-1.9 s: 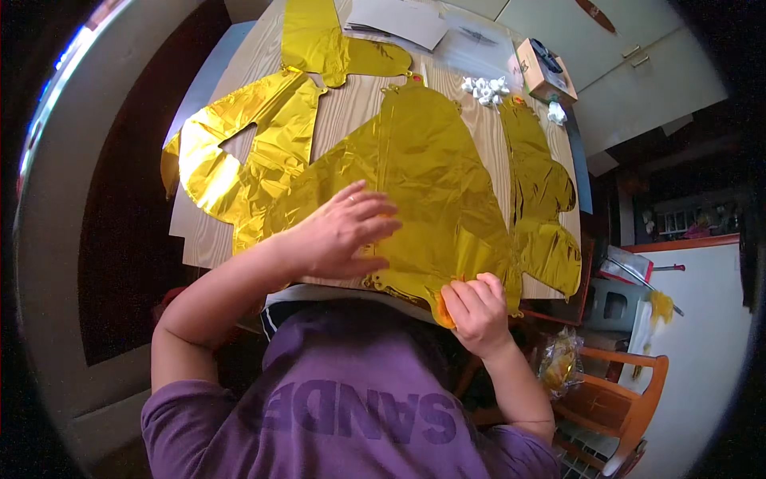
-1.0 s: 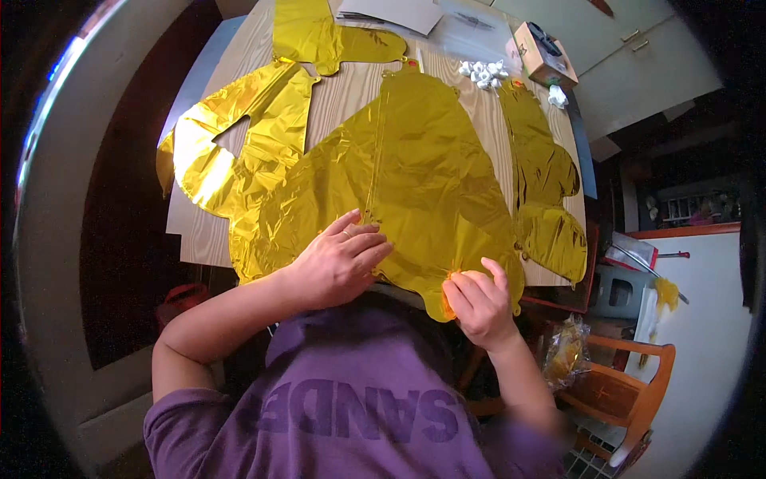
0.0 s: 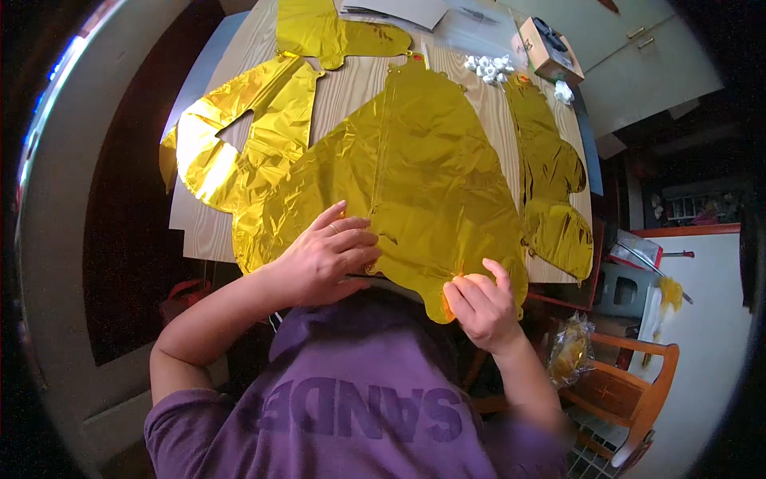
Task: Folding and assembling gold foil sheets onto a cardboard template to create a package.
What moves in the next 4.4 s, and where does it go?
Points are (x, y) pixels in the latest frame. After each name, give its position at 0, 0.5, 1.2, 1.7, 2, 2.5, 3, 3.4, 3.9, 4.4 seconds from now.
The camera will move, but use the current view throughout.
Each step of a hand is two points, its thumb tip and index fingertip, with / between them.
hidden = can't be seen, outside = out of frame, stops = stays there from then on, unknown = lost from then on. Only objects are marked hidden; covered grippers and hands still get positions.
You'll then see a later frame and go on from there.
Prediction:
gold foil letter balloon with red valve stickers: (415, 194) (418, 193) (421, 187) (426, 190) (423, 191) (427, 190) (429, 193) (435, 195) (433, 193) (425, 192)
left hand: (365, 281)/(376, 257) (385, 246)/(395, 222) (379, 228)/(388, 203) (397, 214)/(408, 185) (394, 214)/(404, 186) (404, 209)/(412, 179) (402, 212)/(418, 184) (402, 217)/(418, 182) (400, 222)/(416, 183) (391, 199)/(417, 180)
right hand: (456, 298)/(452, 288) (454, 296)/(452, 287) (451, 299)/(448, 289) (448, 302)/(448, 291) (448, 299)/(446, 290) (448, 299)/(448, 289) (449, 343)/(462, 323) (480, 297)/(470, 292) (452, 283)/(461, 277) (459, 270)/(464, 254)

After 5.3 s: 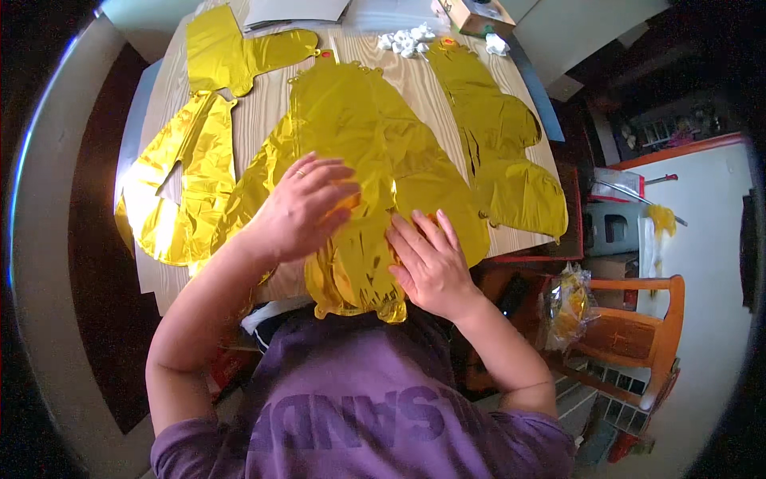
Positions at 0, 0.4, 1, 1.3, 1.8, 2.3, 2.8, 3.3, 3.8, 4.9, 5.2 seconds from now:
gold foil letter balloon with red valve stickers: (359, 189) (357, 186) (359, 184) (358, 183) (354, 187) (356, 183) (352, 184) (355, 183) (354, 184) (334, 186) (334, 188)
left hand: (341, 214)/(356, 188) (376, 236)/(398, 212) (374, 240)/(398, 219) (374, 238)/(395, 210) (344, 208)/(342, 157) (350, 209)/(344, 162) (351, 208)/(345, 160) (351, 207)/(345, 159) (347, 203)/(341, 155) (282, 240)/(277, 199) (281, 235)/(276, 202)
right hand: (394, 268)/(394, 232) (401, 285)/(395, 245) (409, 289)/(398, 273) (409, 287)/(397, 272) (422, 301)/(397, 260) (409, 136)/(416, 119) (393, 126)/(389, 102) (394, 160)/(384, 137) (389, 168)/(380, 131) stops

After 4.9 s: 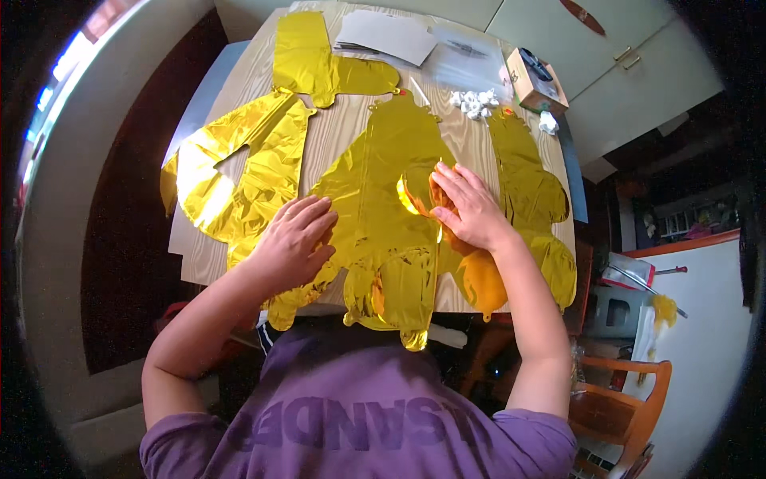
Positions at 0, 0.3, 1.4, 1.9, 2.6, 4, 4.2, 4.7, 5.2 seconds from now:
gold foil letter balloon with red valve stickers: (385, 216) (385, 218) (408, 211) (413, 218) (397, 213) (387, 215) (391, 220) (397, 218) (394, 211)
left hand: (326, 250)/(334, 212) (327, 245)/(332, 214) (406, 255)/(418, 202) (405, 255)/(417, 202) (390, 247)/(408, 202) (379, 197)/(396, 171) (396, 202)/(415, 178) (405, 224)/(419, 206) (426, 180)/(437, 166)
right hand: (439, 210)/(438, 174) (438, 211)/(438, 175) (439, 210)/(440, 171) (483, 308)/(510, 306) (395, 309)/(399, 287) (425, 233)/(431, 198) (426, 239)/(435, 201) (429, 254)/(440, 212) (423, 256)/(434, 215)

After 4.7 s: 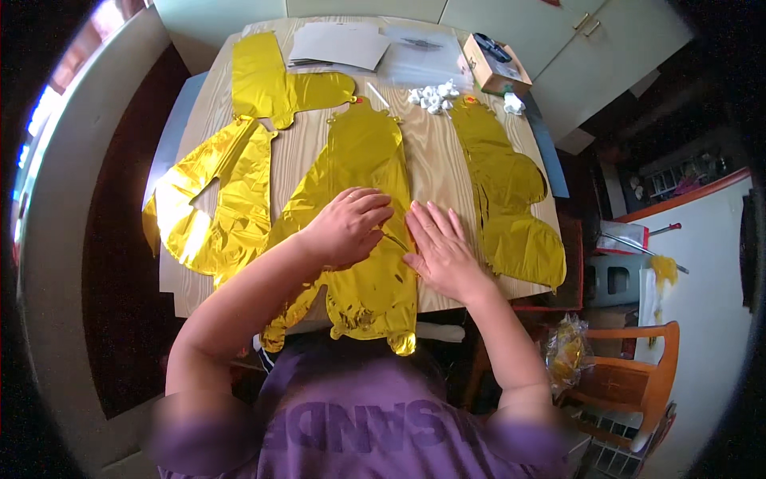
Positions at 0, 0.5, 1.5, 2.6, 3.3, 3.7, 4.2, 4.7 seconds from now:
gold foil letter balloon with red valve stickers: (371, 225) (368, 219) (347, 232) (369, 227) stops
left hand: (380, 230)/(390, 210) (396, 183)/(405, 167) (282, 349)/(304, 356) (333, 252)/(342, 227) (336, 242)/(336, 208) stops
right hand: (408, 256)/(413, 213) (402, 259)/(408, 217) (399, 259)/(397, 217) (388, 259)/(383, 240) (343, 324)/(338, 287) (352, 307)/(343, 281) (358, 308)/(351, 285) (344, 315)/(339, 290)

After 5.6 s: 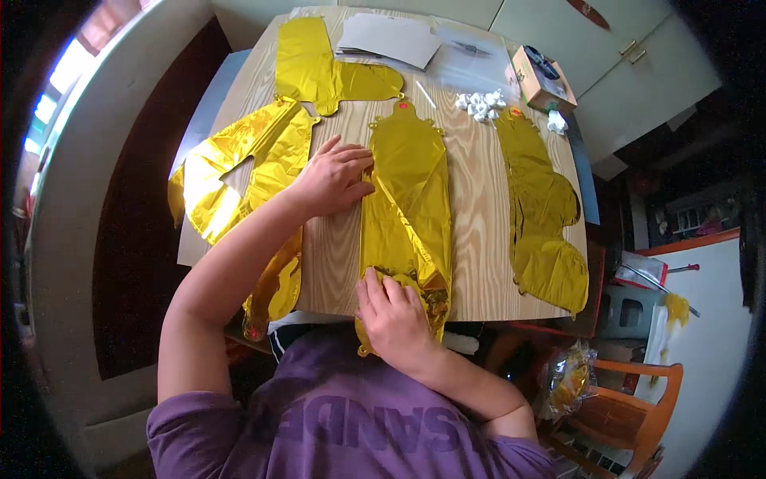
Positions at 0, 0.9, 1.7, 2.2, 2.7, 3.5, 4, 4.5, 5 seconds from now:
left hand: (367, 188)/(371, 160) (384, 244)/(377, 190) (381, 241)/(379, 189) (373, 233)/(375, 182) unknown
right hand: (366, 314)/(365, 283) (424, 238)/(427, 204) (381, 278)/(376, 253) (371, 290)/(371, 269) (374, 294)/(368, 270) (373, 303)/(369, 272) stops

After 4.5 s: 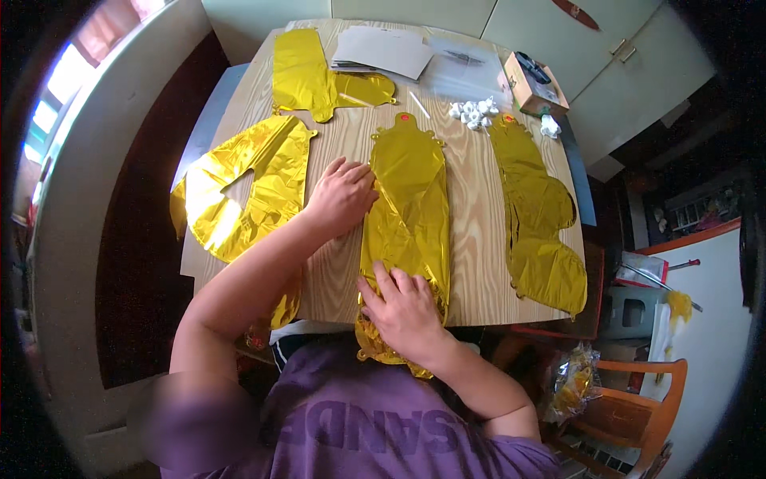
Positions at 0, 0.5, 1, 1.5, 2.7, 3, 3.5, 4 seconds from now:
gold foil letter balloon with red valve stickers: (406, 235) (406, 235) (408, 238) (407, 237) (419, 230) (422, 259) (415, 246) (415, 246)
FALL printed cardboard card: (383, 51) (383, 51) (383, 51) (383, 51) (393, 27) (445, 175) (408, 252) hidden
left hand: (373, 195)/(373, 174) (379, 193)/(374, 151) (400, 230)/(388, 181) (411, 233)/(404, 180) (409, 258)/(412, 204) (408, 263)/(407, 213) (348, 248)/(347, 208) unknown
right hand: (370, 310)/(366, 280) (370, 311)/(364, 279) (430, 272)/(443, 232) (428, 280)/(443, 240) (442, 29)/(439, 28) (451, 220)/(455, 208) (396, 333)/(386, 349) (356, 116)/(369, 110)

